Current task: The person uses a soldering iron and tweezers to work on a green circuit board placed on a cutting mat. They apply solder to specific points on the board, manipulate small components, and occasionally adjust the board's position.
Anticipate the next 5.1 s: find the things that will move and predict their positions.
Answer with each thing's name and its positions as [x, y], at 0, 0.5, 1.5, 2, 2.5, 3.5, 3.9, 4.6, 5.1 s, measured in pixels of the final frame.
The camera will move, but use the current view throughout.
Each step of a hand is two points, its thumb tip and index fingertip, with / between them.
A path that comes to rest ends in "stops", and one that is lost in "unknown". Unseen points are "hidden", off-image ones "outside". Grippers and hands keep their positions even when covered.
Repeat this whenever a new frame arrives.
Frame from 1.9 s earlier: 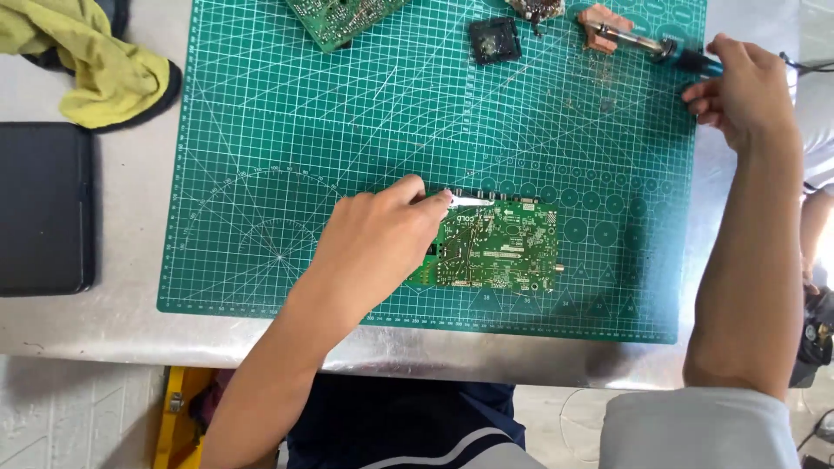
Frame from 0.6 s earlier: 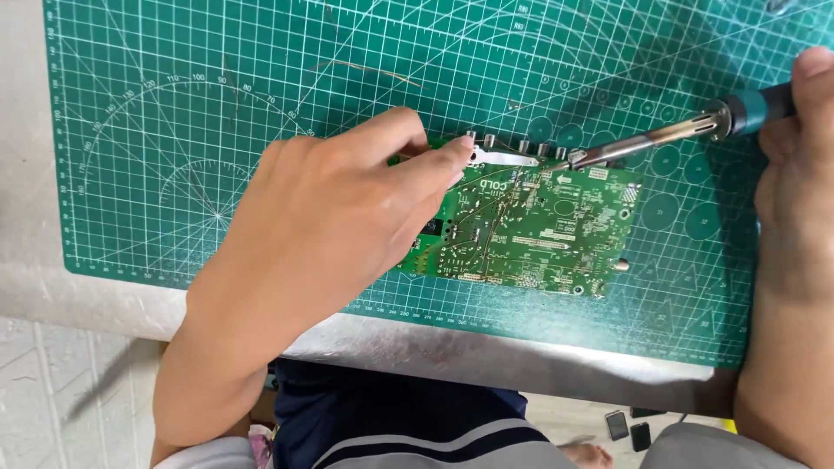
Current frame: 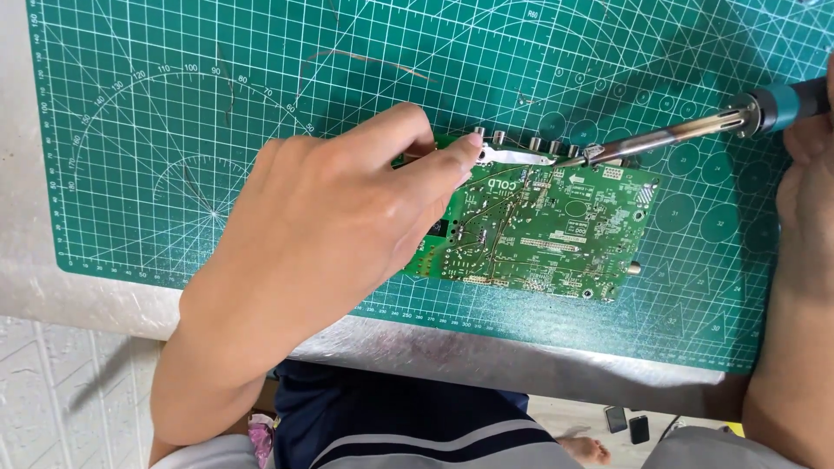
teal-handled soldering iron: [751, 115] [749, 115] [748, 115] [750, 113] [748, 114] [744, 110] [744, 110] [742, 112] [740, 101]
right hand: outside/[830, 55] outside/[815, 98] outside/[821, 114] outside/[820, 101] outside/[821, 112] outside outside outside outside/[823, 75]

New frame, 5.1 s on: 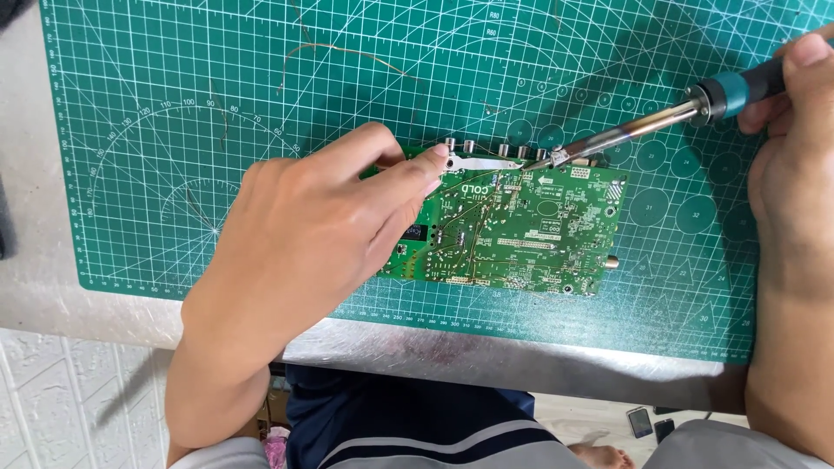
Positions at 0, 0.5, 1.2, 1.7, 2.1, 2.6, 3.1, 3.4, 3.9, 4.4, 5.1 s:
teal-handled soldering iron: [706, 100] [701, 87] [705, 80] [706, 82] [702, 84] [702, 94] [702, 104] [708, 101] [719, 111] [719, 119] outside
metal nail clipper with fold-out file: [465, 163] [465, 162] [465, 162] [464, 164] [464, 164] [463, 164] [462, 165] [463, 165] [464, 169] [463, 174] [231, 98]
left hand: [423, 184]/[437, 161] [423, 184]/[437, 161] [424, 182]/[439, 159] [423, 184]/[437, 161] [423, 184]/[437, 161] [423, 184]/[437, 160] [423, 187]/[437, 164] [423, 187]/[437, 164] [424, 193]/[442, 178] [439, 207]/[456, 189] [178, 112]/[137, 174]
right hand: [805, 45]/[781, 71] [800, 45]/[762, 42] [805, 42]/[763, 43] [804, 47]/[768, 42] [803, 46]/[766, 39] [795, 41]/[776, 48] [776, 51]/[783, 63] [783, 48]/[781, 63] [785, 44]/outside [779, 48]/outside outside

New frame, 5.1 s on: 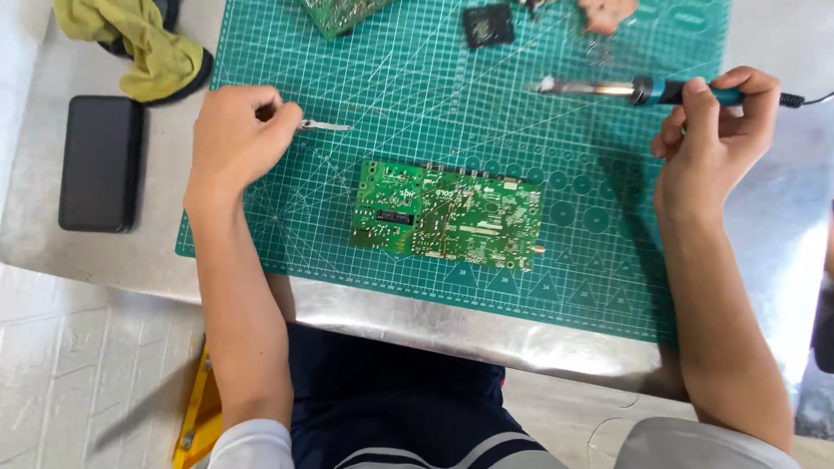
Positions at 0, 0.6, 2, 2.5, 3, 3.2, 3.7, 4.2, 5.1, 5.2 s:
teal-handled soldering iron: [645, 91] [685, 57] [628, 34] hidden hidden hidden hidden hidden hidden hidden
metal nail clipper with fold-out file: [308, 124] [328, 128] [295, 104] stops
thin copper wire: hidden hidden [430, 167] [407, 136] [428, 144] [411, 118] [409, 116] [415, 113] [405, 141] [411, 148]
left hand: [285, 120]/[262, 141] [305, 110]/[288, 139] [425, 159]/[418, 163] [427, 148]/[411, 163] [427, 138]/[413, 158] [423, 139]/[407, 159] [416, 141]/[402, 162] [414, 140]/[403, 156] [400, 158]/[392, 142] [407, 165]/[401, 155]
right hand: [698, 83]/[720, 93] [730, 70]/[732, 64] [499, 225]/[513, 155] [478, 250]/[489, 140] [478, 255]/[488, 146] [479, 257]/[484, 153] [417, 238]/[428, 168] [419, 241]/[429, 165] [422, 233]/[428, 164] [420, 233]/[429, 168]

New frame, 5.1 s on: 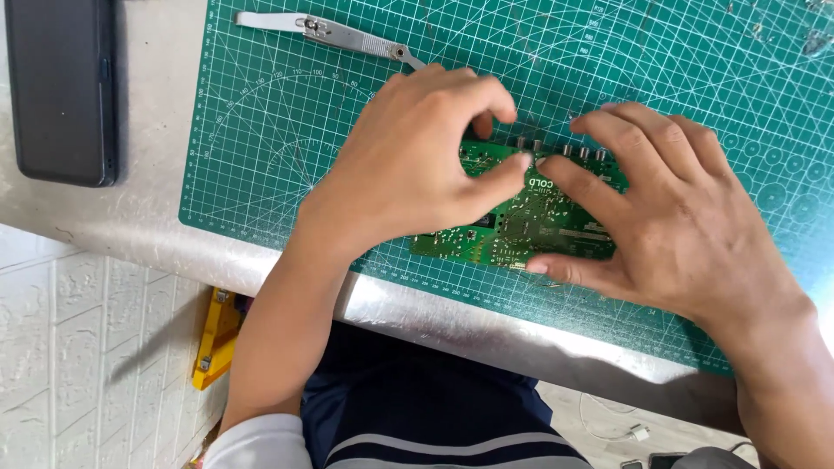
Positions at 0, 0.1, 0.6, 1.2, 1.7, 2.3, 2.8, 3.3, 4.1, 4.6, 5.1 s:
green circuit board with connectors: [528, 212] [525, 213] [531, 222] [551, 215] [560, 216] [560, 218] [560, 216] [567, 224] [572, 241] [567, 242] [576, 240]
thin copper wire: [537, 133] [532, 135] [535, 134] [566, 117] [565, 86] [553, 153] [551, 157] [558, 159] [576, 209] [570, 223] [563, 248]
left hand: [528, 162]/[511, 129] [524, 164]/[511, 142] [542, 170]/[515, 153] [543, 169]/[525, 145] [550, 168]/[533, 152] [549, 167]/[526, 155] [546, 166]/[522, 161] [554, 164]/[522, 174] [540, 222]/[518, 195] [526, 212]/[541, 197] [512, 224]/[544, 215]
right hand: [531, 265]/[553, 164] [530, 266]/[555, 169] [590, 187]/[557, 164] [624, 38]/[586, 97] [585, 112]/[587, 117] [561, 151]/[592, 144] [550, 140]/[599, 139] [574, 132]/[643, 159] [594, 195]/[646, 248] [582, 226]/[617, 281] [552, 267]/[585, 298]

